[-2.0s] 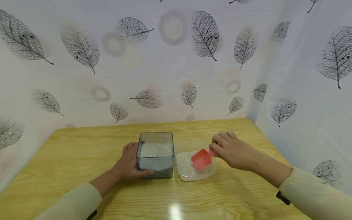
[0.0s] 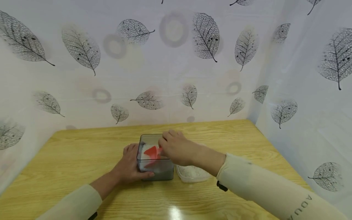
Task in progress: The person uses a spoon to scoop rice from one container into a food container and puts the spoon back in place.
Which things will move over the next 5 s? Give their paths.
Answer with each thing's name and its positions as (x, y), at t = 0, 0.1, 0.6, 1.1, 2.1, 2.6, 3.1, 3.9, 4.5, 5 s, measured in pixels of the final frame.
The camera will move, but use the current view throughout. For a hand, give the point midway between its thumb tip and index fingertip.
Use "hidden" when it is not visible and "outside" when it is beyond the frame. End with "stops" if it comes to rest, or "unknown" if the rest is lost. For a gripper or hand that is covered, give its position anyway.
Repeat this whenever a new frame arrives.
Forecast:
red plastic scoop: (153, 153) (153, 153) (154, 152) (156, 149) (192, 141) (209, 153) (216, 158) (210, 149) (172, 138) (162, 149)
right hand: (161, 152) (161, 152) (163, 150) (169, 147) (207, 141) (224, 153) (230, 155) (223, 145) (183, 132) (167, 142)

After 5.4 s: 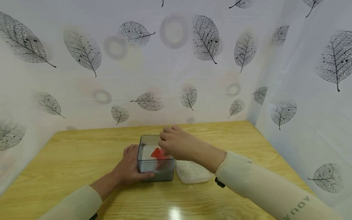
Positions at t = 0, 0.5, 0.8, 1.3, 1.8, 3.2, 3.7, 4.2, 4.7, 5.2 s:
red plastic scoop: (159, 155) (157, 156) (157, 156) (157, 156) (157, 155) (171, 135) (193, 139) (202, 149) (206, 154) (201, 143)
right hand: (165, 151) (161, 154) (161, 154) (161, 154) (162, 154) (186, 133) (207, 138) (214, 147) (217, 151) (213, 139)

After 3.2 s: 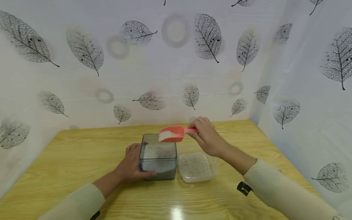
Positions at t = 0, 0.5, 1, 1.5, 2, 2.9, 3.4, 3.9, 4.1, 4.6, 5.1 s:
red plastic scoop: (173, 134) (195, 138) (203, 148) (208, 153) (203, 142) (164, 145) (157, 152) stops
right hand: (187, 132) (209, 137) (216, 146) (219, 150) (215, 138) (172, 139) (164, 148) stops

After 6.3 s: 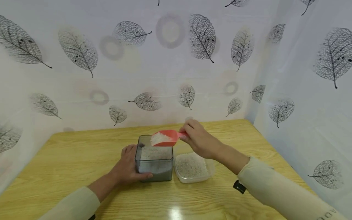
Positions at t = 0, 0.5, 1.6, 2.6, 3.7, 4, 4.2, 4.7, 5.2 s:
red plastic scoop: (166, 138) (185, 136) (196, 146) (178, 131) (165, 156) (165, 157) (166, 157) (165, 153) (164, 153)
right hand: (180, 137) (198, 136) (205, 144) (188, 125) (163, 144) (165, 146) (166, 145) (171, 146) (171, 148)

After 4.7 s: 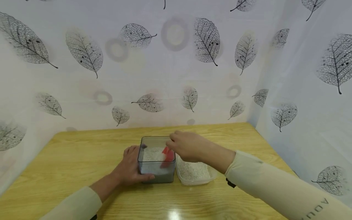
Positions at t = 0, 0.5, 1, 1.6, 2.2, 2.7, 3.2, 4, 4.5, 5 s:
red plastic scoop: (168, 155) (167, 154) (158, 153) (161, 148) (166, 140) (188, 135) (212, 142) (216, 145) (203, 135) (173, 141)
right hand: (174, 148) (174, 149) (171, 149) (178, 147) (185, 138) (207, 135) (229, 142) (230, 140) (220, 130) (187, 133)

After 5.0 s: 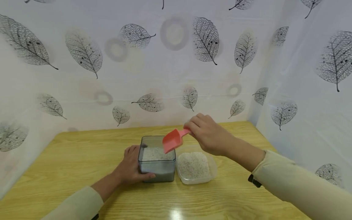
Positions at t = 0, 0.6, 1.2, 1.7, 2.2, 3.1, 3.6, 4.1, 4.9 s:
red plastic scoop: (173, 140) (161, 154) (157, 159) (156, 161) (154, 156) (153, 154) (153, 153) (155, 148) (171, 136)
right hand: (187, 132) (170, 146) (163, 159) (163, 160) (161, 155) (160, 152) (161, 151) (166, 146) (184, 137)

